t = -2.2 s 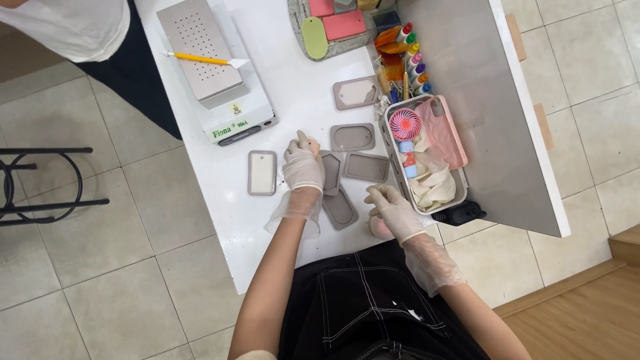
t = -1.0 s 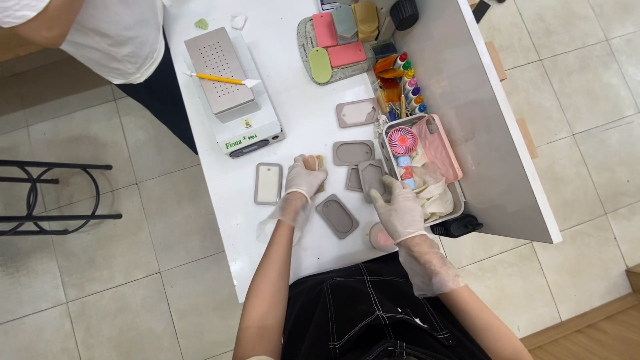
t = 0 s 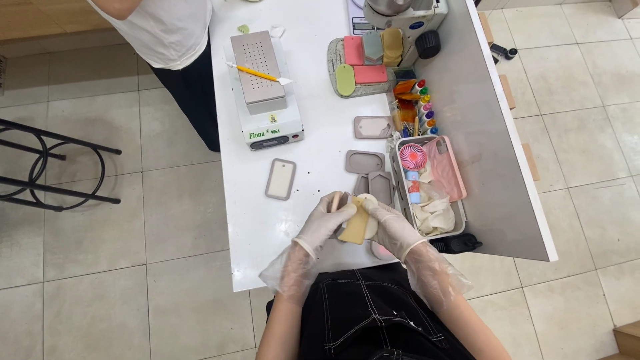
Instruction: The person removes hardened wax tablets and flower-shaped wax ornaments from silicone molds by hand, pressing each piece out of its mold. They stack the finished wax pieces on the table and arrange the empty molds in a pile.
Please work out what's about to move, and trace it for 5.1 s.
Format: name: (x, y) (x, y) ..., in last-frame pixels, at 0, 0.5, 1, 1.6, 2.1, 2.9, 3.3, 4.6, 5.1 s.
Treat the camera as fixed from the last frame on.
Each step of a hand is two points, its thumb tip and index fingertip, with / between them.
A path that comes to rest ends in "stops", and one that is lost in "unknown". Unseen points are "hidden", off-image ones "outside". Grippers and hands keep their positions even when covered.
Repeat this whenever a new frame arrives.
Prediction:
stack of pastel wax tablets: (350, 217) (350, 218) (341, 212) (339, 209) (361, 221) (401, 227) (407, 212) (439, 161) (449, 157)
green oval wax tablet: (345, 79) (345, 79) (345, 79) (345, 79) (345, 79) (345, 79) (345, 79) (336, 82) (337, 91)
yellow rectangular wax tablet: (355, 222) (350, 218) (348, 213) (345, 207) (368, 220) (408, 228) (414, 214) (448, 163) (457, 160)
left hand: (351, 205)/(345, 195) (346, 202)/(348, 195) (326, 189)/(333, 177) (318, 182)/(329, 173) (349, 196)/(367, 190) (417, 220)/(420, 220) (426, 208)/(424, 208) (346, 102)/(317, 73) (343, 116)/(320, 76)
right hand: (369, 202)/(358, 200) (376, 205)/(369, 198) (356, 196)/(354, 189) (351, 207)/(361, 163) (352, 254)/(361, 172) (384, 253)/(414, 175) (389, 237)/(417, 166) (413, 186)/(451, 126) (421, 181)/(461, 123)

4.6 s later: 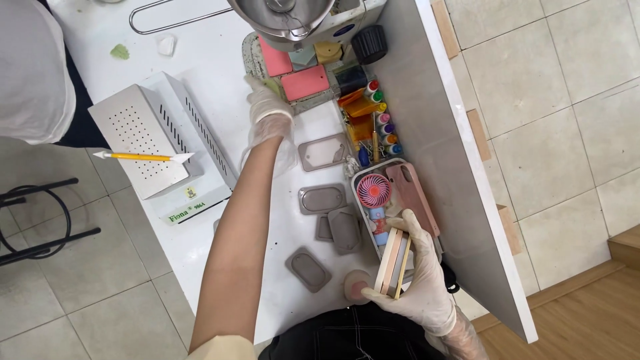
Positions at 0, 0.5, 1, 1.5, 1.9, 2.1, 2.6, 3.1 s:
stack of pastel wax tablets: (394, 263) (402, 275) (387, 308) (406, 359) outside outside (408, 348) (437, 300)
green oval wax tablet: (270, 89) (273, 107) (365, 279) (392, 359) outside outside (395, 354) (420, 296)
gray hexagonal wax tablet: (399, 264) (407, 276) (391, 311) outside outside outside (416, 351) (449, 303)
yellow rectangular wax tablet: (404, 267) (412, 280) (397, 318) outside outside outside (420, 359) (452, 312)
left hand: (291, 107)/(244, 75) (289, 134)/(249, 84) (357, 311)/(377, 261) outside/(391, 333) outside/(432, 356) outside (417, 359)/(412, 330) (365, 204)/(359, 193)
right hand: (365, 292)/(408, 210) (369, 305)/(419, 219) (355, 327)/(411, 258) outside/(435, 336) outside/(445, 356) outside/(451, 356) outside/(442, 306) (397, 331)/(467, 240)

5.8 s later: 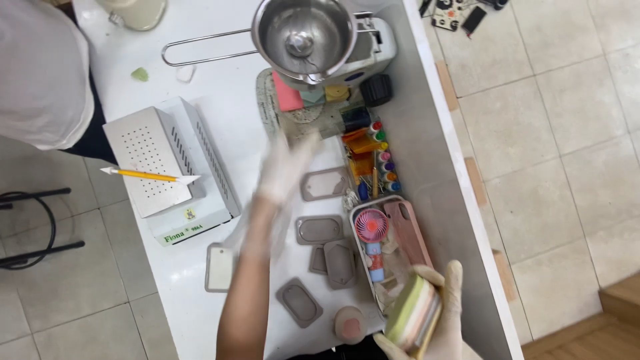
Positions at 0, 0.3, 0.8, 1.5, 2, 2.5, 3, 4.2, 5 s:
stack of pastel wax tablets: (420, 314) (398, 349) outside (271, 97) (265, 67) (327, 239) (326, 286) hidden hidden
green oval wax tablet: (405, 308) (383, 333) outside (264, 89) (261, 60) (309, 236) (308, 276) hidden (288, 82)
gray hexagonal wax tablet: hidden (402, 347) outside hidden hidden (338, 239) (351, 285) (372, 269) (375, 259)
yellow rectangular wax tablet: (431, 328) (406, 357) outside (446, 345) (449, 329) (366, 284) (376, 309) (387, 287) (390, 277)
left hand: (317, 136)/(284, 121) outside/(399, 298) outside/(390, 358) (284, 104)/(268, 98) (287, 77)/(279, 77) (340, 267)/(336, 238) (340, 319)/(336, 291) (285, 82)/(277, 81) (289, 106)/(274, 75)
right hand: outside/(443, 298) outside/(429, 283) outside/(429, 324) (450, 319)/(458, 295) (418, 321)/(466, 273) (341, 295)/(355, 248) (357, 315)/(355, 270) (379, 273)/(368, 255) (381, 262)/(370, 249)

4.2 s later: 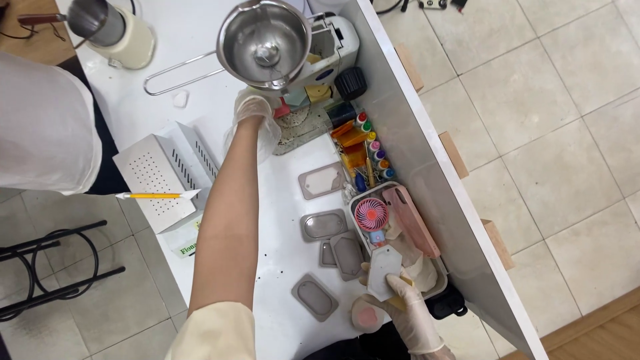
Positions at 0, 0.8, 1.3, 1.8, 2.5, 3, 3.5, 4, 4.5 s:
gray hexagonal wax tablet: (384, 273) (387, 263) (378, 265) (353, 252) (300, 114) (304, 99) (302, 93) hidden hidden
yellow rectangular wax tablet: (402, 290) (404, 279) (394, 279) (376, 256) (389, 299) (386, 297) (386, 291) stops
left hand: (277, 100)/(269, 100) (281, 124)/(264, 96) (282, 123)/(276, 100) (344, 259)/(347, 248) (301, 121)/(292, 118) (307, 103)/(307, 104) (305, 98)/(309, 92) (312, 112)/(292, 99) (322, 105)/(311, 74)
right hand: (391, 277)/(379, 259) (393, 265)/(381, 252) (385, 265)/(372, 251) (362, 257)/(355, 247) (408, 279)/(376, 259) (406, 279)/(378, 260) (405, 272)/(378, 257) (407, 268)/(379, 253) (404, 266)/(380, 257)

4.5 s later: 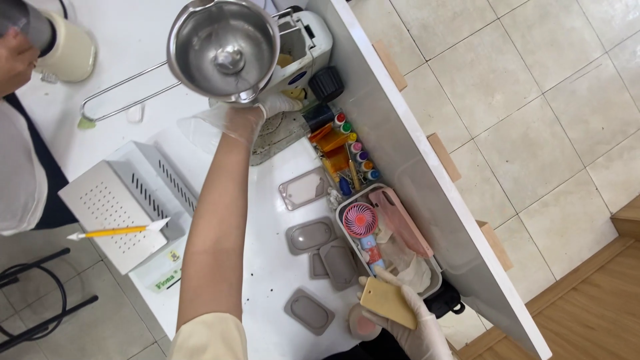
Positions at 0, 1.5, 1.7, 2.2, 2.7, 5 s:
yellow rectangular wax tablet: (388, 303) (382, 292) (384, 299) (331, 190) (300, 107) hidden
stack of yellow wax tablets: (294, 95) (270, 144) (267, 237) outside (272, 356) (296, 116)
left hand: (304, 109)/(287, 73) (297, 164)/(251, 115) (299, 268)/(256, 195) outside/(246, 327) outside/(251, 317) (302, 126)/(294, 113)
right hand: (407, 281)/(379, 270) (400, 284)/(385, 276) (398, 300)/(388, 281) (341, 196)/(338, 188) (309, 110)/(309, 110) unknown

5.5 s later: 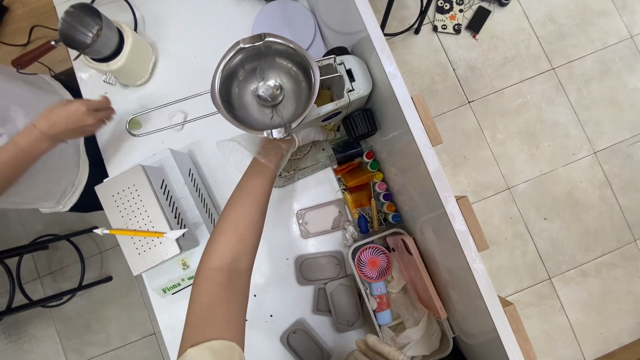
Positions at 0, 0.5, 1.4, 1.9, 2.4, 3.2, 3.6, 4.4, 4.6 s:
stack of yellow wax tablets: (329, 127) (323, 123) (318, 107) stops
pinkish-gray silicone mold: (322, 218) (322, 218) (330, 205) (341, 277) outside outside outside outside outside
pale pink hexagonal wax tablet: (322, 218) (322, 218) (330, 205) (341, 277) outside outside outside outside outside
left hand: (337, 138)/(327, 97) (331, 144)/(318, 90) (331, 222)/(321, 181) (356, 304)/(340, 271) (303, 355)/(322, 341) outside outside (260, 340)/(282, 339) (258, 343)/(283, 343)

